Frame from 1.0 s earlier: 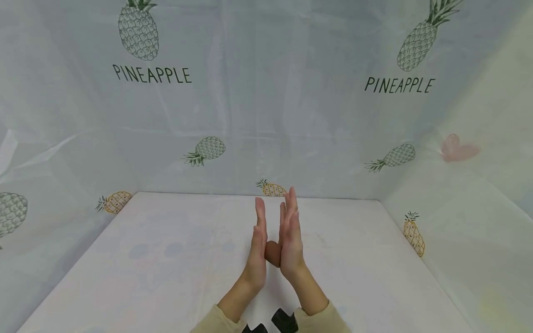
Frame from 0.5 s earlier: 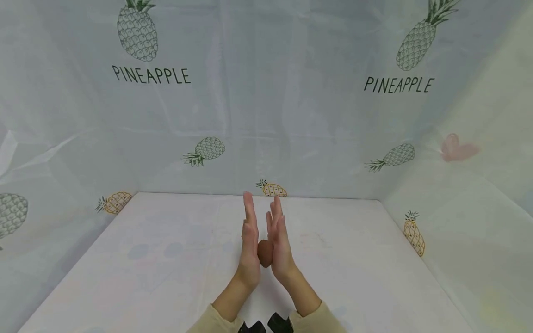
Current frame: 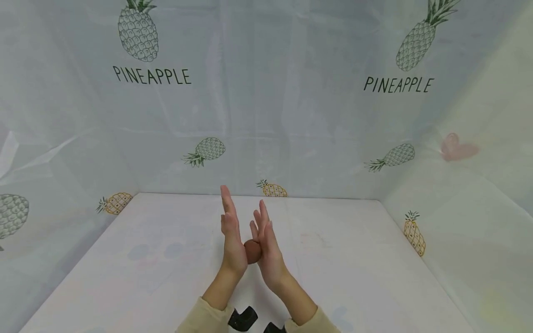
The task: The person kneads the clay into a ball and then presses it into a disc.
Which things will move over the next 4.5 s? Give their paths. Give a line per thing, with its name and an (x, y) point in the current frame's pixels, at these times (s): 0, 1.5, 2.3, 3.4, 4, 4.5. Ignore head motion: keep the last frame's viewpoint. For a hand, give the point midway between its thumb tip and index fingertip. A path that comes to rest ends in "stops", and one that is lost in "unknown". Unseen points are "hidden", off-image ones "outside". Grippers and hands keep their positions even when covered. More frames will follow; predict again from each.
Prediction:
brown clay ball: (253, 251) (263, 250) (266, 247) (253, 248) (261, 249) (267, 251)
left hand: (225, 201) (245, 207) (250, 209) (228, 199) (244, 207) (249, 211)
right hand: (266, 213) (277, 207) (282, 203) (269, 211) (276, 207) (284, 205)

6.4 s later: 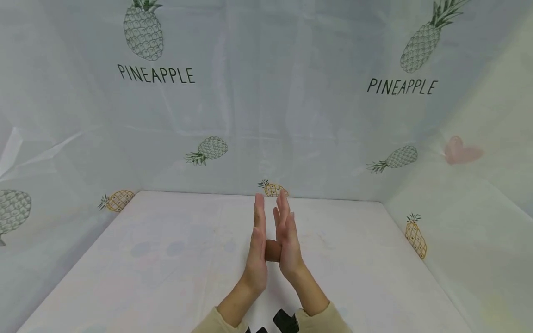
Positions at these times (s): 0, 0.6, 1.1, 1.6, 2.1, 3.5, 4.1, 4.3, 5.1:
brown clay ball: (273, 251) (257, 251) (257, 249) (265, 250) (271, 250) (274, 250) (258, 249) (255, 248) (268, 251)
left hand: (256, 213) (238, 202) (237, 203) (250, 208) (252, 209) (257, 214) (234, 202) (230, 201) (251, 212)
right hand: (289, 203) (270, 211) (274, 209) (284, 204) (286, 204) (292, 201) (275, 209) (275, 209) (287, 203)

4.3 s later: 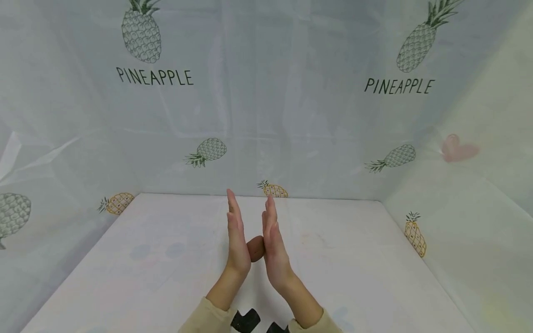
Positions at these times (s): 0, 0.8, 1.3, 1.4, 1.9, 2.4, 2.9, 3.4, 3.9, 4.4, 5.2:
brown clay ball: (256, 249) (269, 251) (263, 251) (260, 251) (260, 251) (268, 251) (263, 252) (255, 252) (266, 251) (263, 251) (262, 250)
left hand: (229, 202) (250, 212) (243, 207) (240, 206) (239, 208) (250, 212) (241, 208) (235, 202) (249, 208) (244, 207) (244, 207)
right hand: (275, 209) (287, 203) (275, 208) (272, 209) (275, 208) (288, 204) (279, 208) (271, 211) (284, 205) stops

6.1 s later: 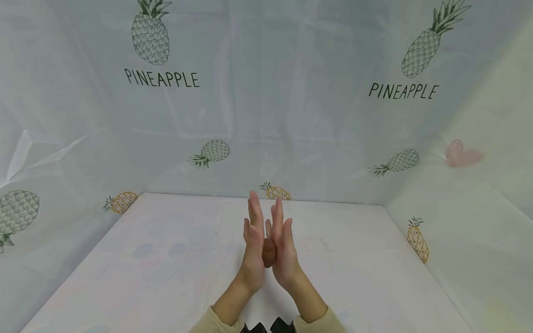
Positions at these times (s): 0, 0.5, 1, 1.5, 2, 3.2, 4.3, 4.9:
left hand: (252, 210) (244, 206) (263, 217) (248, 207) (244, 207) (238, 203) (242, 205) (251, 208)
right hand: (287, 209) (288, 208) (300, 203) (285, 208) (285, 207) (276, 212) (277, 211) (287, 207)

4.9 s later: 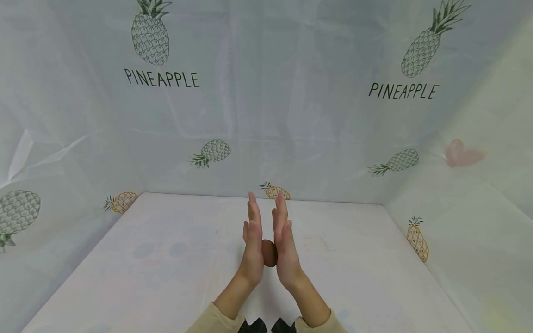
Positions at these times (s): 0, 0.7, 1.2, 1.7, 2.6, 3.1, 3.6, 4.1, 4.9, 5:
left hand: (251, 208) (248, 209) (238, 203) (259, 214) (242, 206) (260, 215) (243, 207) (254, 210) (245, 207) (243, 206)
right hand: (287, 207) (283, 208) (282, 209) (298, 203) (281, 208) (298, 202) (279, 209) (290, 206) (279, 210) (279, 210)

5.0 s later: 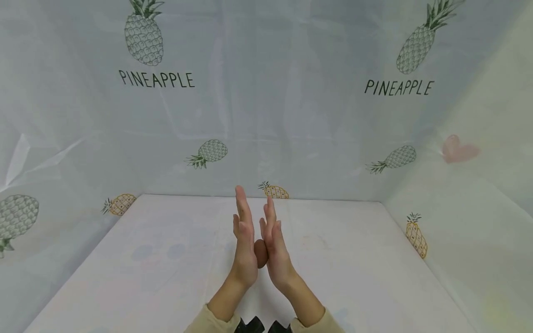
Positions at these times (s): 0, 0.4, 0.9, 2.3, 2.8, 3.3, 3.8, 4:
brown clay ball: (261, 253) (263, 251) (280, 255) (268, 254) (278, 254) (268, 254) (256, 254) (258, 253)
left hand: (239, 206) (242, 206) (262, 217) (250, 210) (260, 216) (247, 210) (231, 201) (234, 203)
right hand: (276, 209) (286, 205) (302, 199) (288, 205) (298, 201) (284, 205) (274, 211) (279, 210)

